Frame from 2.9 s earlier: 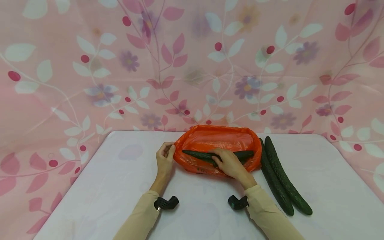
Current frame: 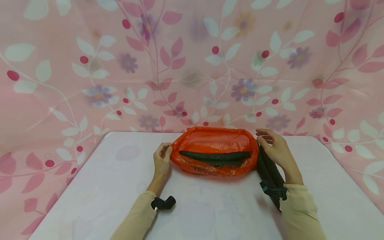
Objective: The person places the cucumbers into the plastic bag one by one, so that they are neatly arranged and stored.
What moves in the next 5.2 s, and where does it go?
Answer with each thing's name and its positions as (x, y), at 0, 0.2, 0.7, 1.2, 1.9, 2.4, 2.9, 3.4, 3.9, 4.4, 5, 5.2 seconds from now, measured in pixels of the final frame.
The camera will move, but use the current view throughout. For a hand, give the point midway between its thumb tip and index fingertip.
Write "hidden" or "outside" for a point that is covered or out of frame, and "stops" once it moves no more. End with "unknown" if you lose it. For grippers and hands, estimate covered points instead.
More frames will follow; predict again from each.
curved dark green cucumber: (276, 175) (276, 175) (276, 175) (276, 175) (276, 175) (277, 177) (277, 176) (276, 172) (275, 165) (275, 157) (277, 150) (278, 147)
right hand: (257, 135) (261, 135) (266, 138) (269, 146) (267, 158) (268, 159) (269, 158) (269, 156) (269, 147) (273, 142) (277, 135) (280, 133)

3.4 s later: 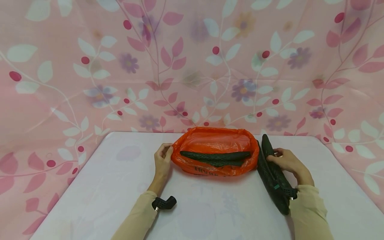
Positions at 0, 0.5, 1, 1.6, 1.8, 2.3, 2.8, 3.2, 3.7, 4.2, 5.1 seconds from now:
curved dark green cucumber: (277, 172) (276, 165) (276, 157) (278, 150) (278, 147) (283, 139) (293, 129) (296, 125) (306, 121) (309, 120) (285, 120)
right hand: (270, 156) (270, 147) (273, 142) (278, 135) (280, 133) (289, 128) (298, 123) (301, 121) (310, 118) (312, 118) (288, 120)

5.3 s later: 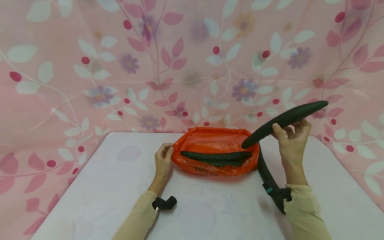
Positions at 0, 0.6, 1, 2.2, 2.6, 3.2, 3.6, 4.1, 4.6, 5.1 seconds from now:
curved dark green cucumber: (282, 121) (272, 122) (261, 124) (234, 138) (229, 140) (221, 145) (219, 148) stops
right hand: (284, 121) (272, 123) (261, 125) (231, 137) (225, 140) (215, 146) (213, 148) (211, 148) stops

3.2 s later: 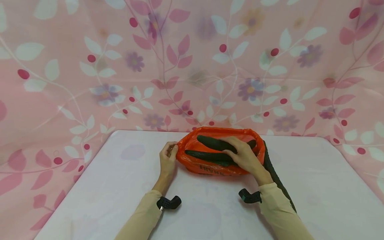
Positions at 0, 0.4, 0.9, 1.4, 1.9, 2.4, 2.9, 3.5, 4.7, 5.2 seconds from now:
right hand: (220, 146) (218, 148) (216, 147) (214, 146) (214, 147) (214, 147) (214, 147) (216, 147) (245, 135) (255, 135)

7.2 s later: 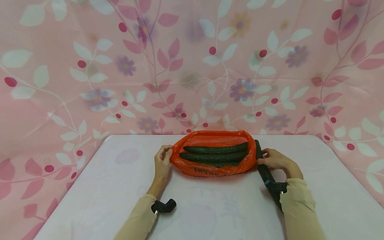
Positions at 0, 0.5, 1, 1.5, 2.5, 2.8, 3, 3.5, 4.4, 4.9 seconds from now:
long dark green cucumber: (267, 177) (268, 178) (269, 175) (270, 169) (266, 154) (266, 149) (265, 145) (266, 137) (274, 128) (271, 125)
right hand: (259, 159) (259, 158) (262, 154) (264, 148) (265, 134) (267, 130) (268, 127) (270, 123) (282, 116) (280, 116)

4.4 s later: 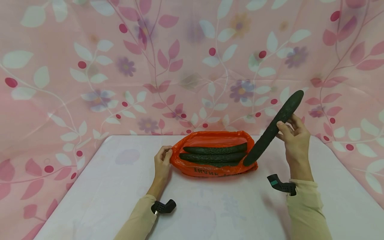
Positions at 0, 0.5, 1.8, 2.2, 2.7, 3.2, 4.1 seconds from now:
long dark green cucumber: (274, 128) (270, 125) (256, 123) (251, 124) (243, 129) (235, 133) (222, 139)
right hand: (282, 117) (279, 117) (258, 120) (253, 122) (244, 127) (235, 133) (222, 141)

